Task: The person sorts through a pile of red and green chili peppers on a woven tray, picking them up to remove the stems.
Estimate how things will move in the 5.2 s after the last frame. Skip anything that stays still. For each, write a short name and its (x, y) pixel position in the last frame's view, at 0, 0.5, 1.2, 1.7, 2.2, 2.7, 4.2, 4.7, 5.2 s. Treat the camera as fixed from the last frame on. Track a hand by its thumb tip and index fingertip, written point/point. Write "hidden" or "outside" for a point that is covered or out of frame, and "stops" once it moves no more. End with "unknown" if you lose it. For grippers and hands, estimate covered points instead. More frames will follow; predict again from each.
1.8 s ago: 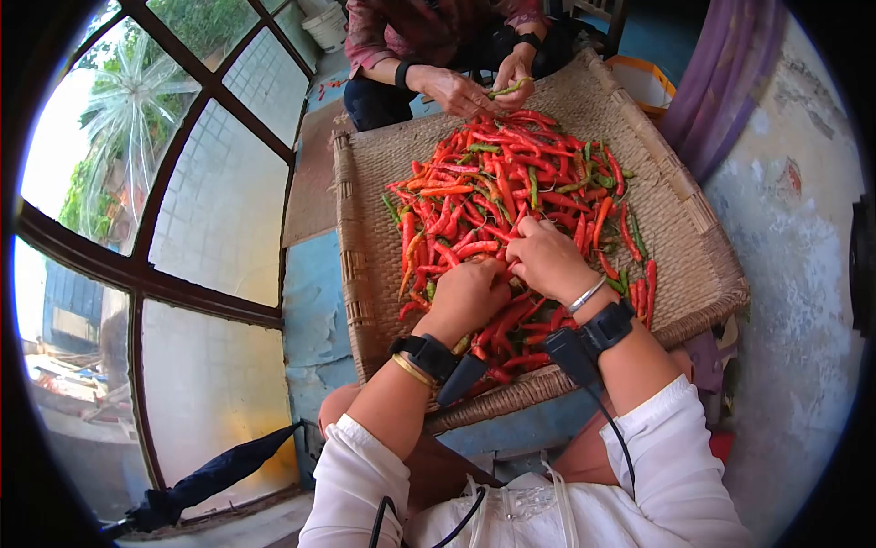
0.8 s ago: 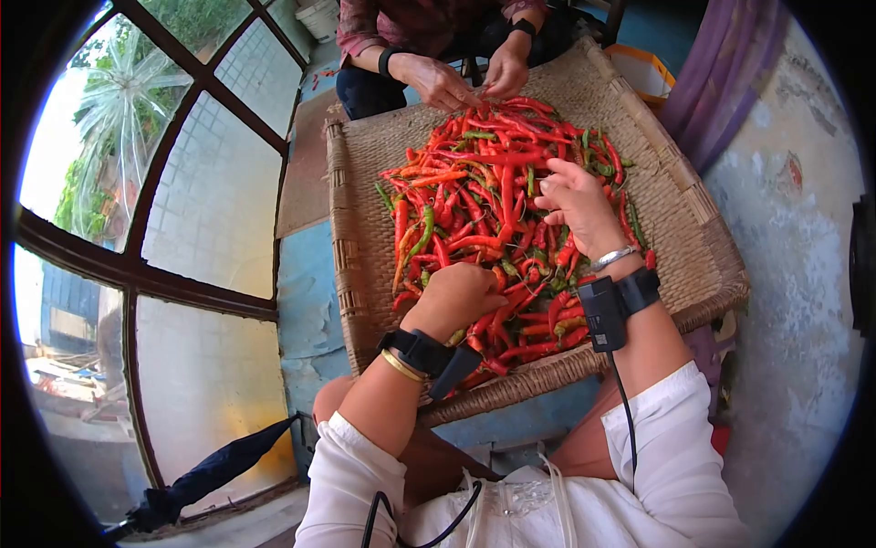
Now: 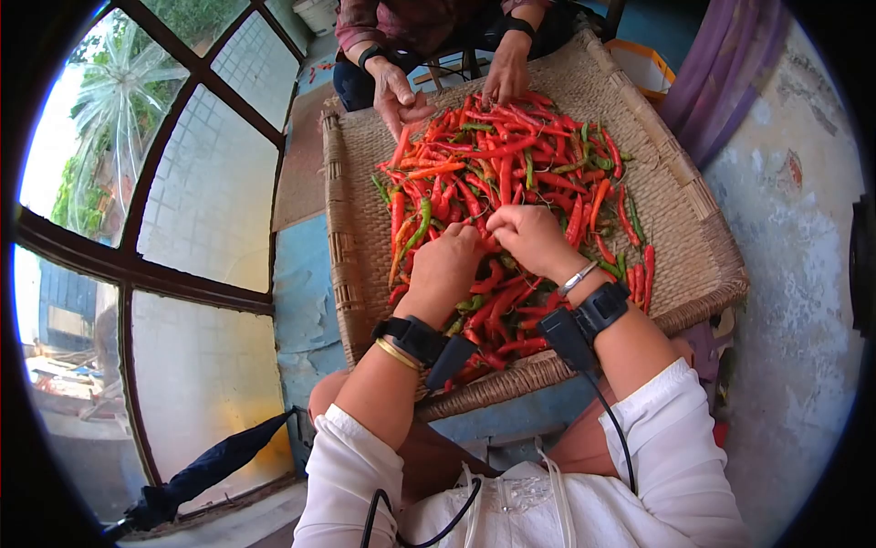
long orange-red chili pepper: (487, 236) (512, 164) (519, 180) stops
orange-red chili pepper: hidden hidden (495, 256) (487, 240) (485, 107) hidden hidden hidden hidden
long slender red chili pepper: hidden hidden hidden hidden hidden hidden (471, 230) (477, 223) (471, 160)
left hand: (478, 254)/(474, 239) (493, 263)/(484, 257) (488, 268)/(481, 264) (473, 230)/(472, 230) (500, 290)/(498, 279) (493, 307)/(487, 295) (470, 226)/(478, 230) (402, 195)/(405, 195) (452, 261)/(433, 243)
right hand: (493, 238)/(491, 229) (543, 159)/(531, 158) (502, 263)/(491, 249) (502, 251)/(501, 246) (545, 158)/(532, 154) (521, 274)/(527, 263) (480, 244)/(475, 237) (507, 234)/(508, 245) (532, 171)/(527, 168)

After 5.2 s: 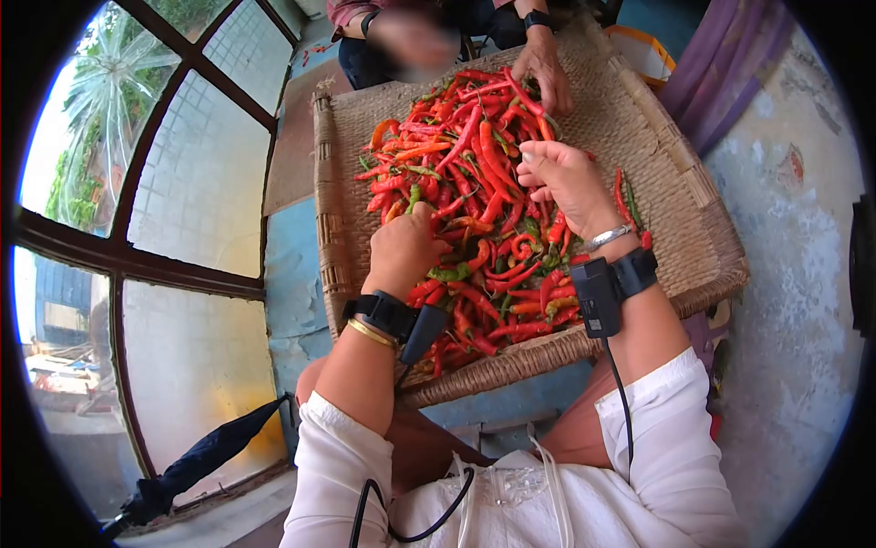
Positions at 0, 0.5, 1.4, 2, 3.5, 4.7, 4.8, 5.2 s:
bright red chili pepper: hidden hidden hidden hidden (480, 223) (525, 189) (533, 177) (505, 130)
left hand: (442, 243)/(423, 225) (452, 214)/(448, 197) (435, 231)/(429, 202) (459, 232)/(462, 217) (490, 238)/(493, 228) (460, 197)/(466, 186) (445, 196)/(453, 175) (450, 209)/(458, 172)
right hand: (527, 150)/(522, 148) (477, 221)/(480, 228) (495, 202)/(500, 170) (487, 195)/(487, 160) (486, 224)/(472, 218) (518, 194)/(531, 205) (522, 179)/(529, 194) (488, 216)/(483, 184)

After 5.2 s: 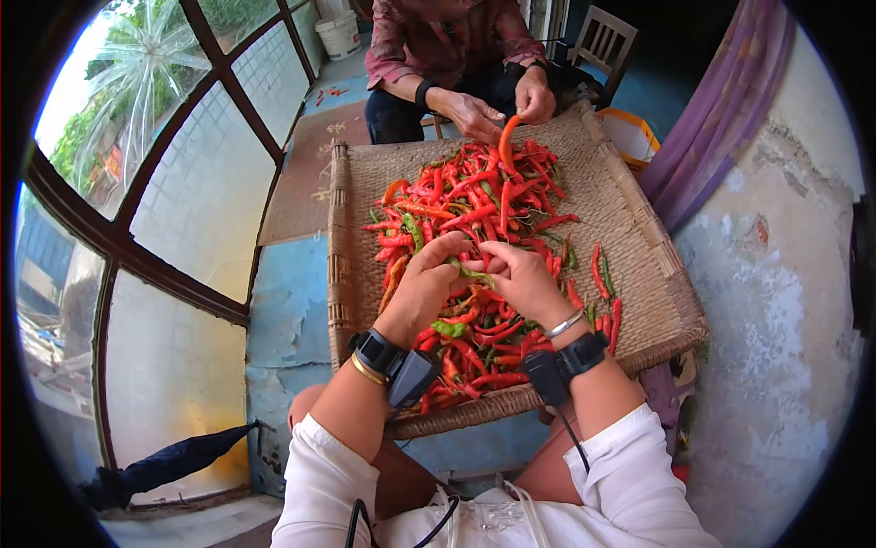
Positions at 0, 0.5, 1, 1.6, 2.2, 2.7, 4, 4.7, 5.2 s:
wrinkled green chili pepper: (449, 327) (449, 327) (462, 305) (475, 281) (458, 258) hidden hidden hidden hidden
brownish orange chili pepper: hidden hidden hidden hidden hidden hidden (480, 290) (486, 288) (509, 271)
left hand: (456, 267)/(465, 237) (477, 274)/(482, 266) (448, 336)/(454, 322) (469, 293)/(464, 289) (469, 263)/(467, 281) (488, 298)/(476, 300) (471, 301)/(470, 290) (456, 296)/(452, 284) (484, 286)/(487, 260)
right hand: (486, 277)/(484, 249) (484, 273)/(482, 275) (528, 239)/(531, 230) (510, 276)/(517, 283) (488, 287)/(503, 298) (472, 279)/(471, 285) (482, 307)/(474, 286) (514, 294)/(502, 286) (513, 274)/(505, 271)

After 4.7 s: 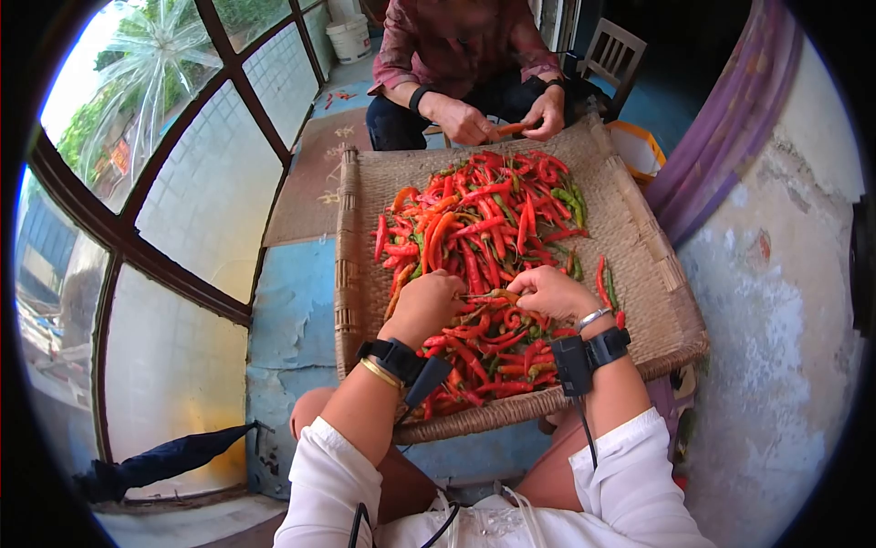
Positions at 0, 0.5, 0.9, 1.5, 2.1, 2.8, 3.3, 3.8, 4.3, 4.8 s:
brownish orange chili pepper: (493, 297) (517, 282) (523, 272) hidden hidden hidden hidden hidden hidden hidden
red chili pepper: hidden hidden hidden (496, 302) (485, 243) hidden hidden hidden hidden hidden
curved red chili pepper: hidden hidden hidden hidden hidden (502, 271) (493, 255) hidden hidden hidden
left hand: (463, 305)/(460, 292) (492, 296)/(495, 271) (475, 296)/(458, 300) (499, 317)/(484, 314) (440, 283)/(434, 254) (489, 295)/(498, 287) (465, 266)/(461, 254) (469, 326)/(470, 309) (488, 321)/(490, 305) (506, 305)/(503, 298)
right hand: (521, 304)/(509, 296) (521, 285)/(513, 281) (523, 272)/(521, 275) (495, 284)/(495, 287) (533, 246)/(525, 242) (503, 269)/(497, 266) (519, 258)/(517, 258) (535, 291)/(540, 289) (528, 296)/(523, 298) (515, 281)/(500, 271)

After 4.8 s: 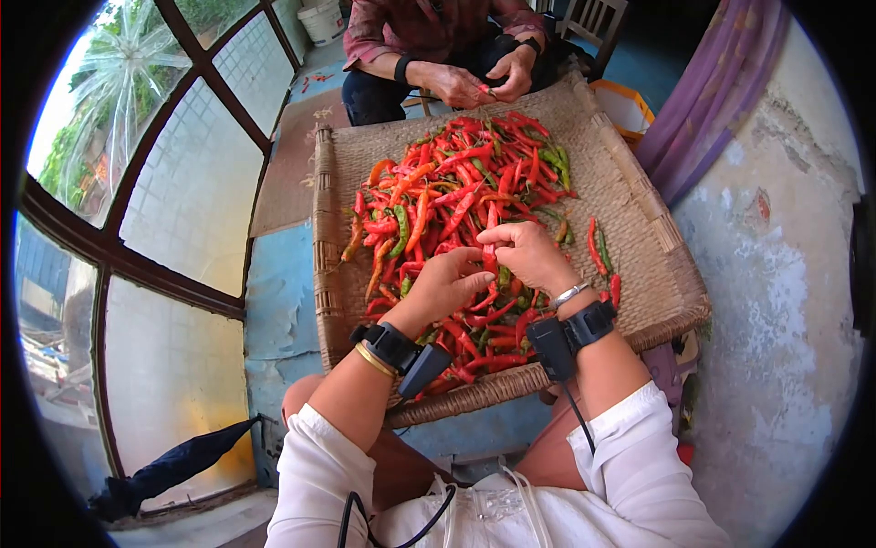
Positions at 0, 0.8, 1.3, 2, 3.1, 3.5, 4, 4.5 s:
thick red chili pepper: (490, 247) (531, 198) (556, 192) (556, 192) (556, 192) (556, 192) hidden hidden
long green chili pepper: hidden hidden hidden hidden hidden (493, 257) (537, 144) (514, 160)
left hand: (490, 275)/(487, 267) (468, 246)/(472, 260) (480, 269)/(478, 272) (484, 264)/(486, 257) (477, 265)/(474, 257) (489, 271)/(489, 248) (476, 283)/(473, 272) (464, 305)/(466, 295)
right hand: (498, 248)/(481, 239) (541, 193)/(534, 206) (505, 286)/(504, 278) (497, 265)/(499, 267) (500, 286)/(500, 276) (497, 250)/(488, 253) (554, 197)/(547, 201) (545, 272)/(538, 273)

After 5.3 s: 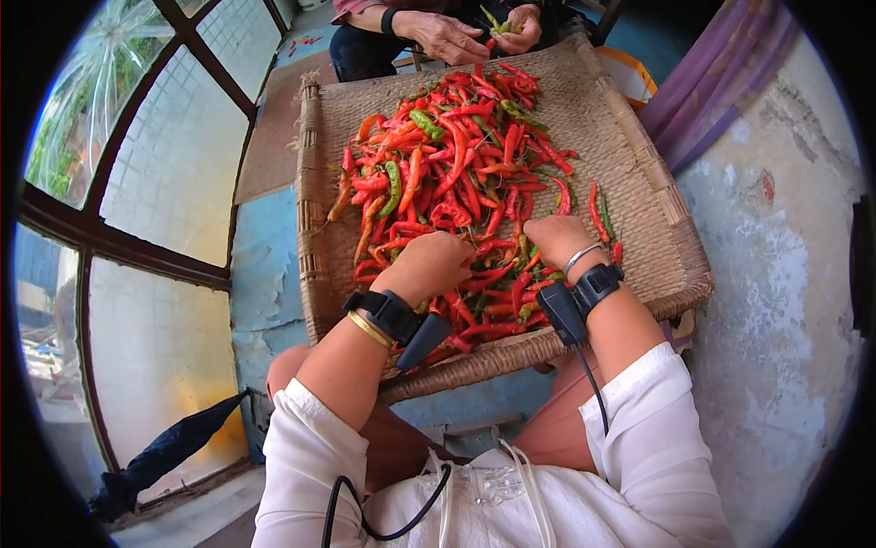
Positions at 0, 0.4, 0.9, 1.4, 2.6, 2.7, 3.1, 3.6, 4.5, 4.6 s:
thin orange-red chili pepper: hidden (503, 227) (549, 132) hidden hidden hidden hidden hidden hidden hidden
short light green chili pepper: hidden hidden hidden hidden (516, 256) (508, 240) (490, 239) (574, 150) (574, 150) hidden
short curved red chili pepper: hidden hidden hidden hidden hidden hidden hidden (482, 251) (515, 176) (552, 127)
left hand: (464, 272)/(466, 262) (489, 255)/(489, 237) (492, 255)/(491, 250) (493, 255)/(492, 245) (492, 257)/(492, 246) (492, 257)/(492, 240) (497, 262)/(493, 245) (473, 264)/(471, 246) (471, 253)/(468, 235) (476, 237)/(469, 221)
right hand: (546, 242)/(539, 234) (519, 240)/(523, 236) (569, 150)/(560, 148) (558, 242)/(552, 238) (538, 235)/(541, 234) (528, 237)/(532, 235) (508, 209)/(505, 214) (506, 238)/(506, 228) (536, 160)/(533, 163) (580, 137)/(572, 132)

